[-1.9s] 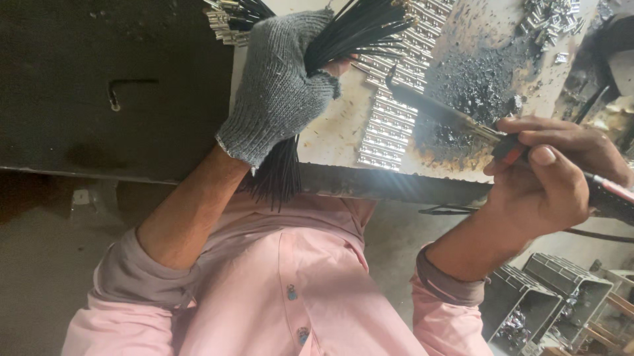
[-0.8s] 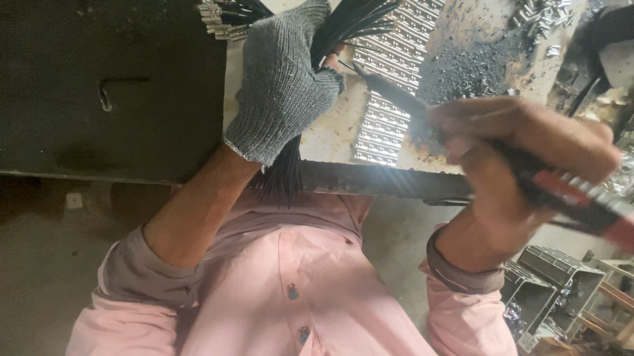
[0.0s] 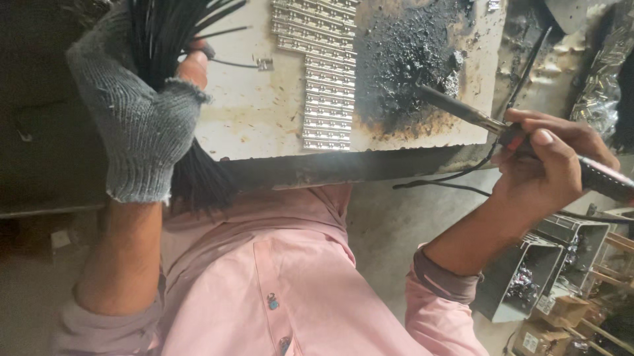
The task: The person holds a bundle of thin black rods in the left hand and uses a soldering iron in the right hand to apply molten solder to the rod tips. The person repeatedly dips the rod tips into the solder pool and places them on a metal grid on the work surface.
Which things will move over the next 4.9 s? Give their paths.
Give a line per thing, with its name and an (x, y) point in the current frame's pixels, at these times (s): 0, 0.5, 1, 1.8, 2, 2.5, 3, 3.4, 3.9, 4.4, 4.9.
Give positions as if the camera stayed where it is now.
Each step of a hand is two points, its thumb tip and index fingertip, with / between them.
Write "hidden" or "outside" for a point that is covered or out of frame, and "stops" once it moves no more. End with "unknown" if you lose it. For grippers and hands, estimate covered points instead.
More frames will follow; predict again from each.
bundle of thin black wires: (163, 69) (216, 86) (218, 85) (201, 91) (203, 92) (149, 72) (176, 76) (183, 76) (185, 77) (187, 78) (194, 47)
red and black soldering iron: (515, 136) (423, 139) (382, 146) (512, 121) (509, 121) (522, 97) (512, 114) (528, 118) (511, 115) (521, 132) (516, 132)
left hand: (193, 52)/(202, 29) (236, 81)/(224, 66) (240, 79)/(227, 71) (219, 85)/(227, 78) (220, 80)/(230, 74) (168, 68)/(159, 48) (211, 62)/(199, 58) (215, 64)/(214, 63) (218, 63)/(215, 59) (228, 63)/(212, 63) (236, 8)/(228, 3)
right hand: (553, 136)/(537, 136) (458, 136)/(451, 131) (400, 133)/(397, 134) (536, 118)/(533, 114) (535, 117)/(530, 113) (553, 82)/(536, 88) (540, 110)/(529, 114) (560, 109)/(547, 113) (539, 101)/(535, 110) (560, 122)/(554, 131) (548, 123)/(529, 123)

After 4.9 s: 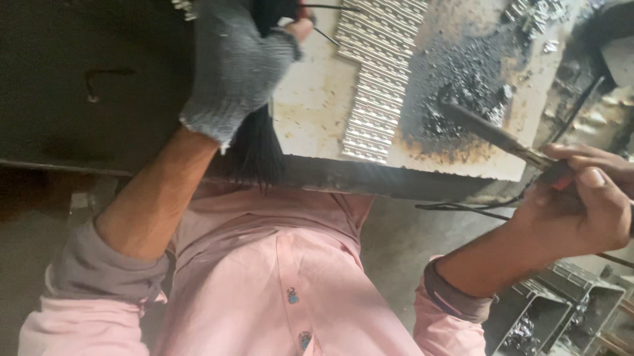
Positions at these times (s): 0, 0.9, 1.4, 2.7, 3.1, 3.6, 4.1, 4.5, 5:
bundle of thin black wires: (266, 40) (288, 35) (286, 37) (291, 45) (297, 44) (298, 42) (183, 101) (287, 153) (297, 158)
red and black soldering iron: (560, 173) (453, 85) (589, 138) (498, 110) (466, 108) (592, 163) (556, 179) (506, 209) (460, 217)
left hand: (313, 10)/(306, 5) (316, 15)/outside (312, 22)/(310, 1) (321, 19)/(322, 10) (322, 32)/(312, 37) (318, 33)/(313, 37) (192, 68)/(195, 64) (308, 146)/(309, 138) (308, 156)/(310, 143)
right hand: (596, 170)/(575, 166) (479, 66)/(479, 63) outside/(600, 131) (546, 105)/(526, 108) (505, 101)/(490, 97) (615, 168)/(594, 161) (602, 189)/(581, 179) (551, 225)/(532, 221) (497, 224)/(480, 224)

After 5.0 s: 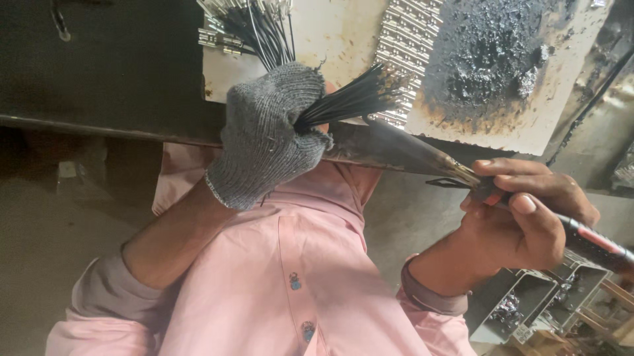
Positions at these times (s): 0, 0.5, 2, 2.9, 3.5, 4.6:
bundle of thin black wires: (309, 119) (310, 117) (269, 71) (279, 74) (156, 42) (315, 93)
red and black soldering iron: (489, 191) (443, 220) (564, 162) (468, 155) (600, 172) (491, 175)
left hand: (321, 117)/(325, 100) (322, 114)/(325, 92) (286, 62)/(278, 66) (296, 78)/(288, 42) (209, 50)/(215, 28) (322, 97)/(325, 74)
right hand: (534, 199)/(512, 198) (460, 206)/(454, 203) (628, 177)/(603, 166) (505, 139)/(491, 144) outside/(626, 169) (540, 181)/(515, 174)

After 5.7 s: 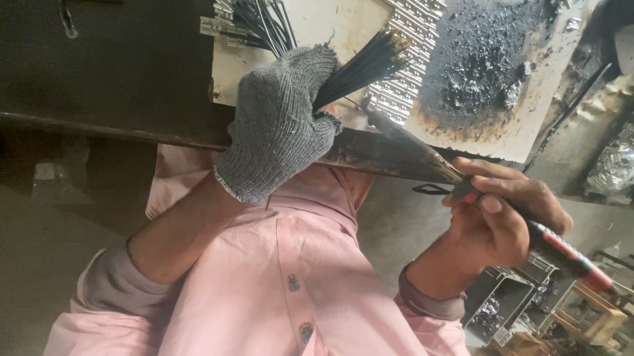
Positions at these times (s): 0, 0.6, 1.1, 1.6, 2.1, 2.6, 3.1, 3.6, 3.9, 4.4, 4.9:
bundle of thin black wires: (322, 97) (319, 96) (200, 43) (320, 85) (327, 87) (329, 82) (329, 85) (333, 82) (337, 84) (332, 88) (333, 78)
red and black soldering iron: (470, 190) (565, 191) (554, 167) (535, 179) (485, 167) (550, 169) (610, 111) (605, 105) stops
left hand: (326, 104)/(331, 78) (325, 102)/(329, 87) (215, 44)/(222, 31) (350, 80)/(356, 74) (334, 93)/(333, 81) (333, 91)/(329, 82) (350, 81)/(351, 72) (349, 85)/(349, 77) (352, 86)/(356, 77) (349, 91)/(355, 82) (348, 92)/(352, 81)
right hand: (501, 201)/(489, 184) (630, 219)/(601, 193) (607, 167)/(588, 163) (586, 185)/(574, 189) (527, 167)/(505, 161) outside/(594, 160) outside outside outside outside outside

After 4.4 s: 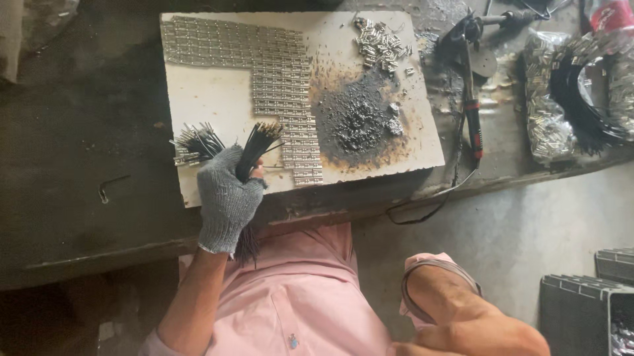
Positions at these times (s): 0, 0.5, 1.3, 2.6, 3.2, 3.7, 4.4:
bundle of thin black wires: (246, 170) (246, 165) (246, 157) (249, 168) (249, 170) (246, 171) (219, 171)
red and black soldering iron: (471, 103) (471, 103) (471, 103) (470, 101) (464, 116) (444, 107) (434, 151)
left hand: (257, 168)/(257, 162) (260, 168)/(259, 162) (258, 171)/(256, 160) (258, 167)/(251, 167) (256, 163)/(253, 161) (255, 165)/(253, 162) (228, 162)/(236, 156)
right hand: (402, 340)/(421, 336) (416, 343)/(448, 342) (300, 261)/(305, 253) (452, 95)/(473, 83) (465, 103)/(466, 94) (442, 110)/(437, 91) (411, 144)/(420, 133)

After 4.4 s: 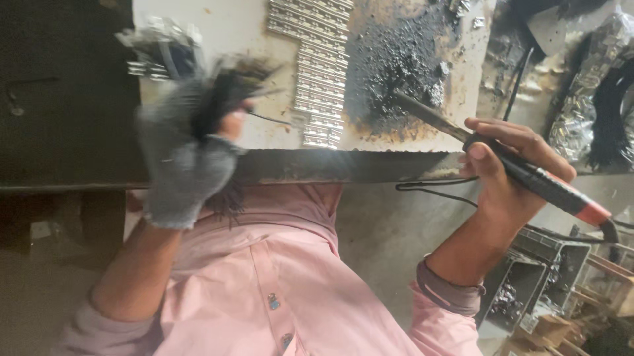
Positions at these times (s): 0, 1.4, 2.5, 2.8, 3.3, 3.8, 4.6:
bundle of thin black wires: (210, 117) (251, 100) (255, 95) (103, 115) (213, 103) (253, 86) (260, 86)
red and black soldering iron: (480, 146) (411, 149) (521, 168) (500, 151) (494, 151) (419, 134) (515, 134)
left hand: (225, 105)/(238, 99) (263, 101)/(258, 84) (259, 99)/(255, 93) (131, 75)/(125, 77) (242, 90)/(229, 100) (267, 85)/(258, 73) (271, 92)/(259, 73)
right hand: (476, 143)/(488, 130) (432, 139)/(426, 142) (560, 182)/(540, 171) (529, 148)/(518, 148) (529, 152)/(508, 150) (444, 127)/(436, 129) (561, 143)/(531, 130)

